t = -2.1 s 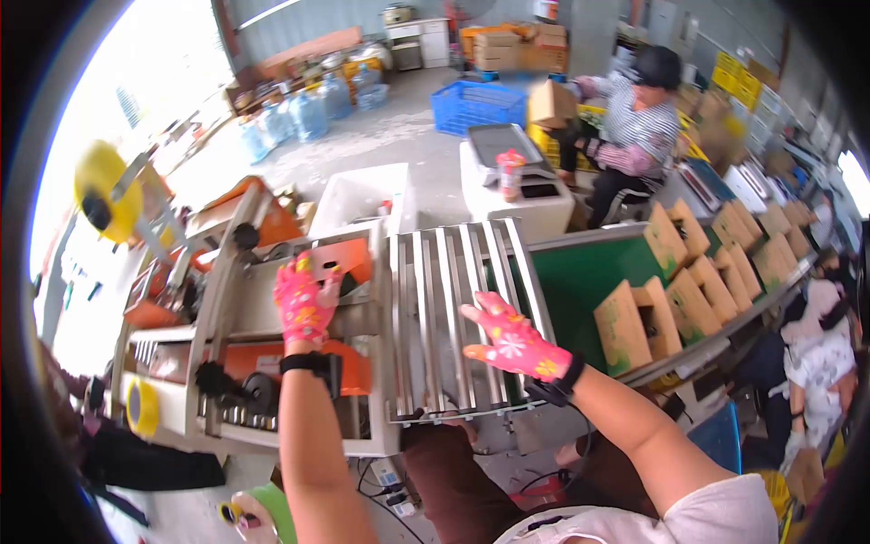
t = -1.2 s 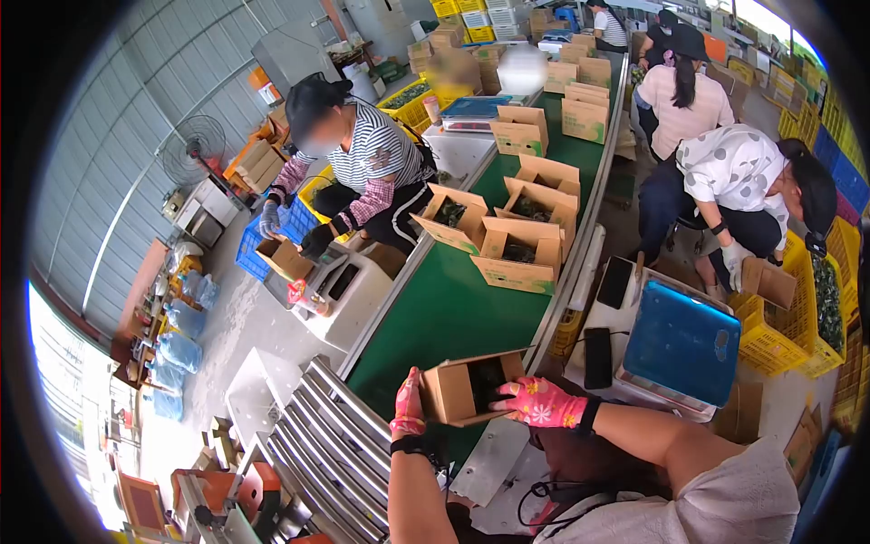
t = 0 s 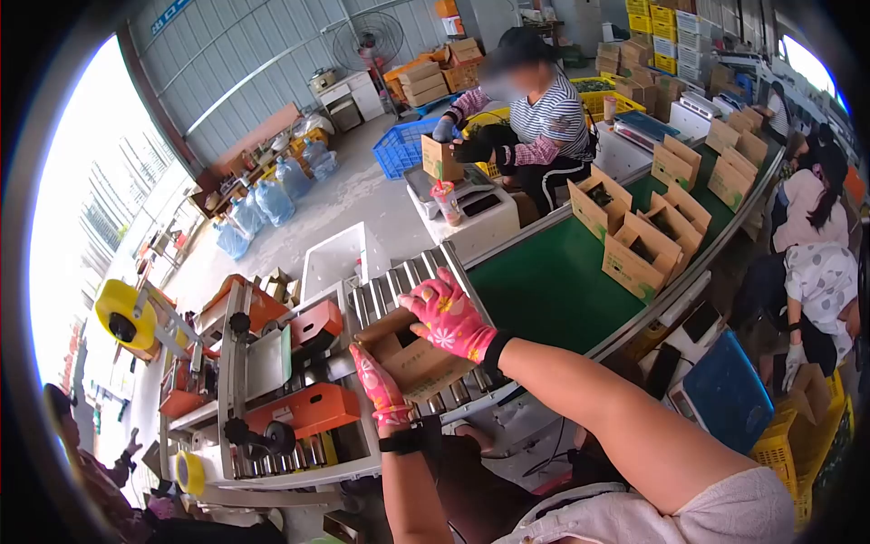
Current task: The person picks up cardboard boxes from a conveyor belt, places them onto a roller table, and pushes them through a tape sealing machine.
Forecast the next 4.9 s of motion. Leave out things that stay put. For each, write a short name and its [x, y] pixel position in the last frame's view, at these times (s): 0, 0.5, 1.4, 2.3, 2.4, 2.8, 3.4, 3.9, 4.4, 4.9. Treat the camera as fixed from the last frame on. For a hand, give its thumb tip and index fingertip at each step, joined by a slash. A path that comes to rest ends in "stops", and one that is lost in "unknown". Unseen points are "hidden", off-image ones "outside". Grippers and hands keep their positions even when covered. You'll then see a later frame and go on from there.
small brown cardboard box: [412, 356] [399, 348] [298, 346] hidden hidden hidden hidden hidden hidden hidden
small brown cardboard box: [640, 257] [640, 257] [640, 257] [599, 288] [584, 310] [519, 298] [410, 362] [411, 366] [389, 349] [312, 348]
left hand: [353, 345]/[364, 335] [370, 352]/[366, 346] [408, 394]/[387, 384] [534, 293]/[530, 286] [520, 308]/[529, 324] [463, 312]/[469, 307] [365, 373]/[378, 364] [359, 368]/[358, 359] [345, 345]/[347, 344] [394, 402]/[383, 391]
right hand: [415, 328]/[407, 297] [446, 365]/[426, 325] [316, 370]/[306, 332] [609, 309]/[608, 304] [602, 333]/[596, 326] [559, 329]/[550, 318] [404, 380]/[422, 367] [415, 373]/[417, 349] [413, 364]/[393, 327] [316, 380]/[307, 338]

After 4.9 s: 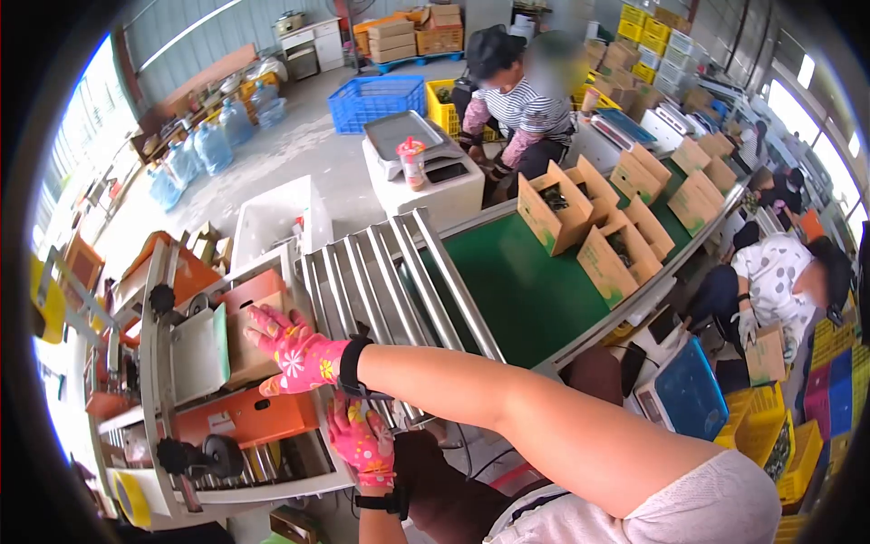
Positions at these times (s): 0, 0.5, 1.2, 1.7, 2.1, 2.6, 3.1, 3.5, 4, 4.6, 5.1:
small brown cardboard box: [258, 340] [241, 355] hidden hidden hidden hidden hidden hidden hidden hidden hidden
small brown cardboard box: [553, 211] [547, 204] [530, 305] [496, 291] [416, 333] [427, 356] [402, 325] [266, 343] [226, 381] hidden hidden
small brown cardboard box: [617, 260] [617, 260] [617, 260] [617, 260] [617, 260] [617, 260] [617, 260] [617, 260] [617, 260] [589, 273] [565, 327]
left hand: [371, 412]/[354, 397] [368, 406]/[353, 391] [498, 267]/[478, 275] [436, 290]/[449, 284] [366, 348]/[373, 332] [360, 347]/[352, 328] [332, 319]/[313, 311] [389, 395]/[365, 377] [385, 395]/[368, 375] [410, 369]/[392, 351] [509, 291]/[513, 301]
right hand: [269, 390]/[251, 327] [536, 216]/[550, 199] [569, 325]/[564, 318] [581, 338]/[579, 325] [469, 383]/[487, 355] [458, 353]/[446, 312] [440, 352]/[412, 301] [296, 362]/[264, 313] [408, 348]/[396, 311] [580, 286]/[582, 288] [599, 353]/[593, 342]

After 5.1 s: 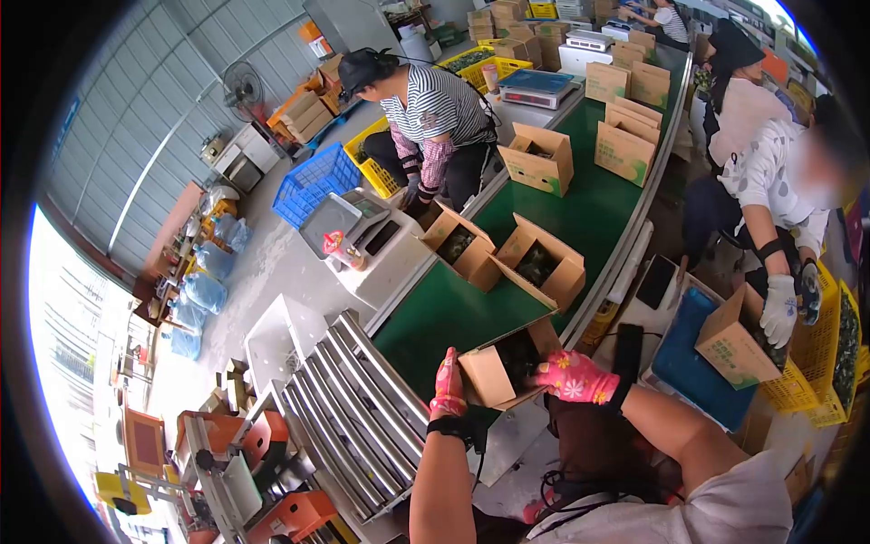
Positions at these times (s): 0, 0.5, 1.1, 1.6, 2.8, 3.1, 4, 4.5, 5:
small brown cardboard box: [510, 363] [366, 418] [355, 447] [370, 430] hidden hidden hidden hidden hidden
small brown cardboard box: [541, 261] [541, 261] [541, 261] [541, 261] [523, 274] [518, 298] [367, 410] [342, 448] [342, 458]
left hand: [446, 348]/[459, 351] [332, 455]/[340, 438] [312, 475]/[311, 461] [309, 467]/[301, 457] [262, 451]/[239, 456] [399, 355]/[404, 343] [324, 411]/[334, 394] [303, 467]/[313, 451] [297, 478]/[296, 466]
right hand: [540, 387]/[529, 378] [394, 468]/[399, 448] [321, 447]/[312, 431] [375, 464]/[330, 439] [501, 320]/[509, 302] [523, 332]/[524, 328] [411, 447]/[411, 436] [324, 463]/[323, 440] [353, 476]/[321, 455]

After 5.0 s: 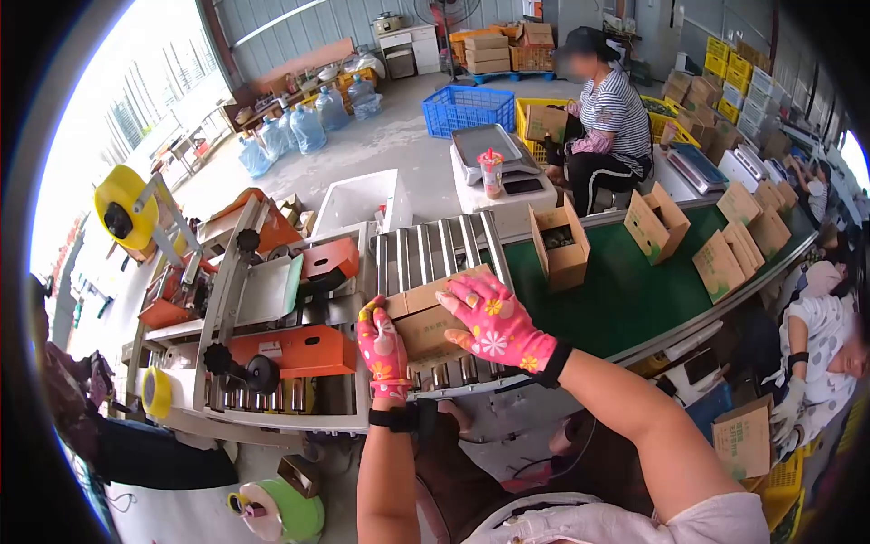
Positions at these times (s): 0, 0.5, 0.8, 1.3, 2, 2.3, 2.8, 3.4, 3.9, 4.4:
small brown cardboard box: [435, 317] [390, 287] [329, 286] [306, 293] hidden hidden hidden hidden hidden hidden
small brown cardboard box: [559, 243] [559, 243] [559, 243] [559, 243] [573, 304] [589, 325] [502, 292] [437, 309] [444, 316] [433, 316]
left hand: [375, 308]/[379, 298] [352, 274]/[348, 264] [369, 331]/[354, 314] [389, 351]/[383, 335] [524, 269]/[521, 260] [554, 283]/[559, 289] [489, 265]/[498, 265] [378, 308]/[396, 302] [381, 306]/[385, 296] [389, 306]/[382, 293]
right hand: [455, 334]/[447, 295] [414, 305]/[400, 262] [352, 308]/[332, 267] [504, 253]/[522, 230] [580, 332]/[582, 329] [616, 366]/[615, 357] [547, 340]/[556, 333] [440, 328]/[465, 312] [455, 306]/[462, 295] [463, 341]/[449, 292]

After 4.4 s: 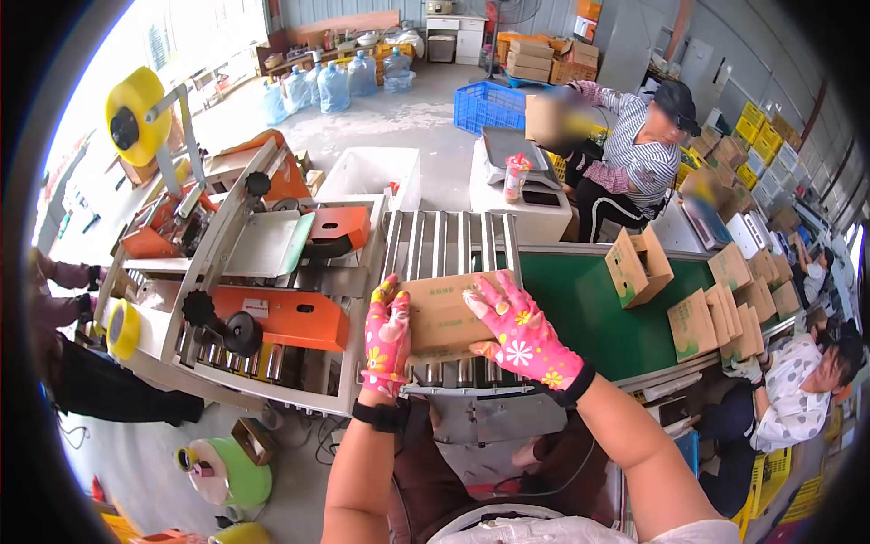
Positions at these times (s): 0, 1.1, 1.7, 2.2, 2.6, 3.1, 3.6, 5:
small brown cardboard box: [446, 313] [313, 253] hidden hidden hidden hidden hidden hidden
small brown cardboard box: [638, 267] [638, 267] [625, 265] [602, 327] [591, 321] [472, 315] [457, 335] [320, 247]
left hand: [402, 292]/[395, 276] [422, 366]/[414, 342] [445, 351]/[440, 329] [553, 299]/[541, 301] [542, 295]/[549, 301] [422, 310]/[422, 293] [391, 292]/[405, 282] [406, 358]/[394, 341]
right hand: [474, 346]/[472, 293] [441, 318]/[444, 287] [620, 264]/[622, 267] [620, 346]/[617, 341] [628, 367]/[622, 351] [490, 366]/[508, 360] [481, 331]/[492, 299] [305, 276]/[324, 212]

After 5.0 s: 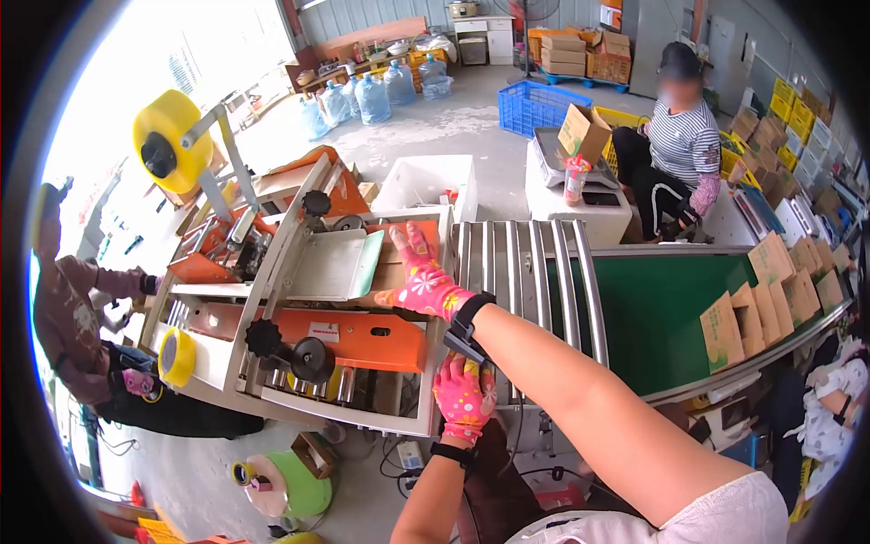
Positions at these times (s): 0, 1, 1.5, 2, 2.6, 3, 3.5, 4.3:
small brown cardboard box: [729, 329] [713, 329] [643, 352] [574, 339] [525, 357] [531, 354] [504, 308] hidden
left hand: [488, 375]/[475, 358] [641, 337]/[640, 328] [627, 313]/[633, 322] [550, 302]/[551, 295] [502, 323]/[495, 302] [492, 336]/[486, 314] [470, 275]/[463, 265] [385, 255]/[375, 228]
right hand: [381, 298]/[397, 231] [720, 334]/[718, 338] [689, 393]/[687, 380] [619, 396]/[621, 378] [570, 359]/[595, 321] [594, 402]/[600, 351] [547, 343]/[546, 294] [507, 318]/[514, 273]

